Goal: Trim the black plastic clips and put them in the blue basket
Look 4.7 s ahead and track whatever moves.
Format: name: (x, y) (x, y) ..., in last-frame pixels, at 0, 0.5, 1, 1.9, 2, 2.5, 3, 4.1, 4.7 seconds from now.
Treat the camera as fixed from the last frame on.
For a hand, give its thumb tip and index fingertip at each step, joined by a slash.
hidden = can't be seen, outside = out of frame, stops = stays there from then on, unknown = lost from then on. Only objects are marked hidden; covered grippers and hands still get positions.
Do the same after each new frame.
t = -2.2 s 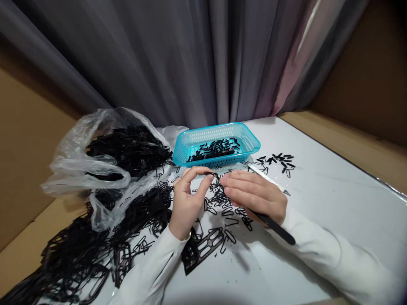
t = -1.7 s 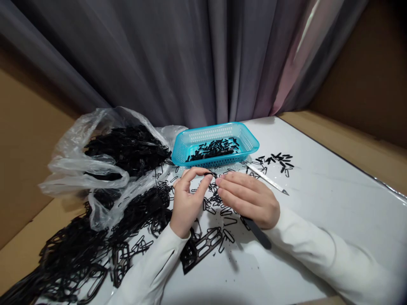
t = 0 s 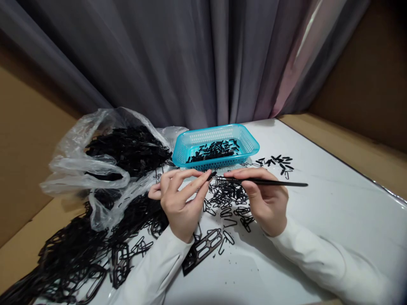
black tweezers: (259, 181) (250, 172) (242, 171) (239, 173) (238, 173) (231, 177) (238, 173) (249, 171) (251, 171)
left hand: (204, 178)/(210, 172) (202, 180)/(209, 174) (204, 179)/(209, 175) (210, 178)/(213, 175) (210, 178)/(213, 176) (210, 180)/(214, 179) (212, 180)/(215, 179) (209, 179)/(210, 178) (209, 179)/(211, 177)
right hand: (243, 181)/(235, 177) (242, 170)/(234, 171) (238, 166)/(230, 170) (238, 166)/(230, 172) (238, 167)/(230, 172) (233, 171)/(228, 175) (241, 164)/(235, 169) (247, 166)/(237, 170) (245, 168)/(237, 171)

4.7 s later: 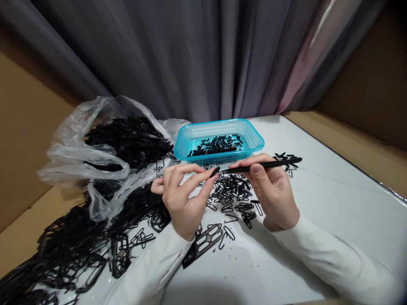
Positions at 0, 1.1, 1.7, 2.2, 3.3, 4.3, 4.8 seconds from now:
black tweezers: (259, 166) (245, 169) (256, 163) (286, 190) (258, 166) (249, 169) (246, 168)
small black plastic clip: (215, 172) (220, 175) (216, 174) (217, 175) (214, 174) (226, 175) (228, 178)
left hand: (212, 174)/(215, 172) (217, 176)/(219, 177) (214, 175)/(216, 171) (215, 176)/(217, 173) (216, 174)/(217, 169) (220, 176)/(220, 180) (220, 174)/(222, 174)
right hand: (253, 163)/(244, 166) (244, 163)/(237, 171) (257, 155)/(248, 163) (259, 188)/(251, 183) (247, 166)/(241, 172) (233, 176)/(233, 176) (230, 177)/(232, 178)

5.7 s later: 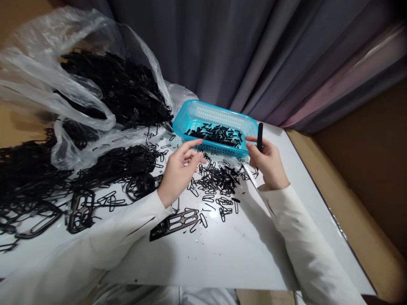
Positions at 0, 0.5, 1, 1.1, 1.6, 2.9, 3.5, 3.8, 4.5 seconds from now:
black tweezers: (259, 141) (242, 169) (238, 173) (239, 174) (230, 180) (253, 183) (248, 191) (251, 197) (245, 197)
left hand: (202, 152)/(205, 143) (215, 172)/(218, 171) (215, 176)/(217, 177) (215, 177)/(218, 177) (213, 180)/(217, 181) (220, 181)/(218, 183) (217, 177)/(213, 179) (215, 174)/(212, 175) (218, 177)/(215, 179)
right hand: (245, 144)/(243, 144) (235, 170)/(234, 171) (237, 174)/(234, 172) (235, 175)/(232, 174) (221, 182)/(222, 186) (241, 181)/(232, 178) (233, 185)/(227, 181) (236, 191)/(229, 184) (229, 187)/(224, 184)

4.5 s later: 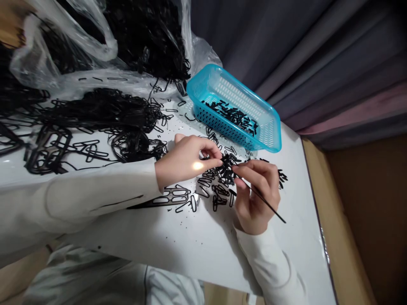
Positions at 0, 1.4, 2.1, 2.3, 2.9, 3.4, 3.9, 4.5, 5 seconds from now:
black tweezers: (257, 193) (272, 185) (273, 182) (274, 182) (267, 166) (263, 164) (267, 165) (273, 168) (260, 165)
small black plastic clip: (225, 163) (227, 156) (229, 157) (229, 157) (229, 157) (229, 159) (230, 157) stops
left hand: (224, 162)/(219, 163) (226, 156)/(222, 160) (226, 158)/(223, 161) (227, 157)/(224, 161) (227, 158)/(222, 162) (228, 161)/(223, 165) (229, 158)/(223, 163) (230, 158)/(225, 163) (232, 158)/(227, 165)
right hand: (239, 176)/(233, 170) (256, 177)/(252, 168) (260, 177)/(254, 167) (262, 176)/(255, 167) (275, 162)/(259, 161) (276, 159)/(259, 160) (279, 160)/(263, 161) (280, 165)/(265, 162) (276, 158)/(259, 161)

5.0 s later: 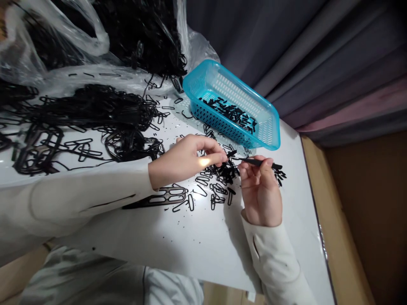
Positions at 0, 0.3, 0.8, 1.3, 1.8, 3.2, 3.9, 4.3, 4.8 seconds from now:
black tweezers: (258, 163) (290, 179) (291, 197) (287, 201) (264, 232) (284, 171) (256, 167) (253, 169) (257, 167)
small black plastic clip: (231, 155) (231, 154) (231, 154) (231, 157) (230, 161) (230, 164) (231, 167) (233, 167) (234, 165)
left hand: (229, 156)/(224, 163) (230, 156)/(224, 164) (229, 157)/(226, 163) (226, 158)/(225, 164) (223, 158)/(223, 165) (228, 163)/(223, 170) (229, 171)/(222, 170) (232, 167)/(225, 168) (231, 160)/(227, 168)
right hand: (274, 156)/(257, 159) (296, 175)/(279, 165) (274, 184)/(268, 172) (267, 189)/(264, 177) (237, 199)/(234, 185) (278, 165)/(263, 167) (238, 164)/(234, 164) (237, 164)/(236, 171) (240, 163)/(239, 174)

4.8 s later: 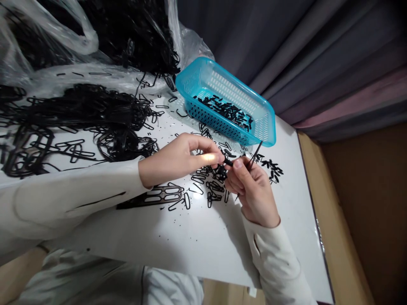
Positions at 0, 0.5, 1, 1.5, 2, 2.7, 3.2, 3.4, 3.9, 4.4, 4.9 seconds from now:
black tweezers: (251, 164) (290, 148) (240, 171) (230, 175) (239, 168) (280, 164) (283, 171) (279, 174) (294, 204) (293, 191) (282, 188)
small black plastic clip: (228, 162) (269, 134) hidden hidden hidden hidden hidden hidden hidden hidden hidden
left hand: (225, 158)/(221, 165) (218, 144)/(225, 146) (214, 140)/(222, 140) (213, 161)/(222, 161) (220, 163)/(221, 165) (217, 166)/(219, 166) (219, 166)/(219, 166) (219, 165)/(219, 165) (216, 160)/(218, 162) (220, 164)/(221, 167) (221, 167)/(223, 169)
right hand: (234, 160)/(233, 171) (273, 136)/(271, 138) (232, 173)/(234, 173) (223, 179)/(220, 177) (222, 167)/(222, 173) (275, 158)/(252, 157) (267, 164)/(252, 162) (257, 166)/(249, 165) (264, 186)/(252, 178) (268, 179)/(257, 174) (256, 176)/(248, 172)

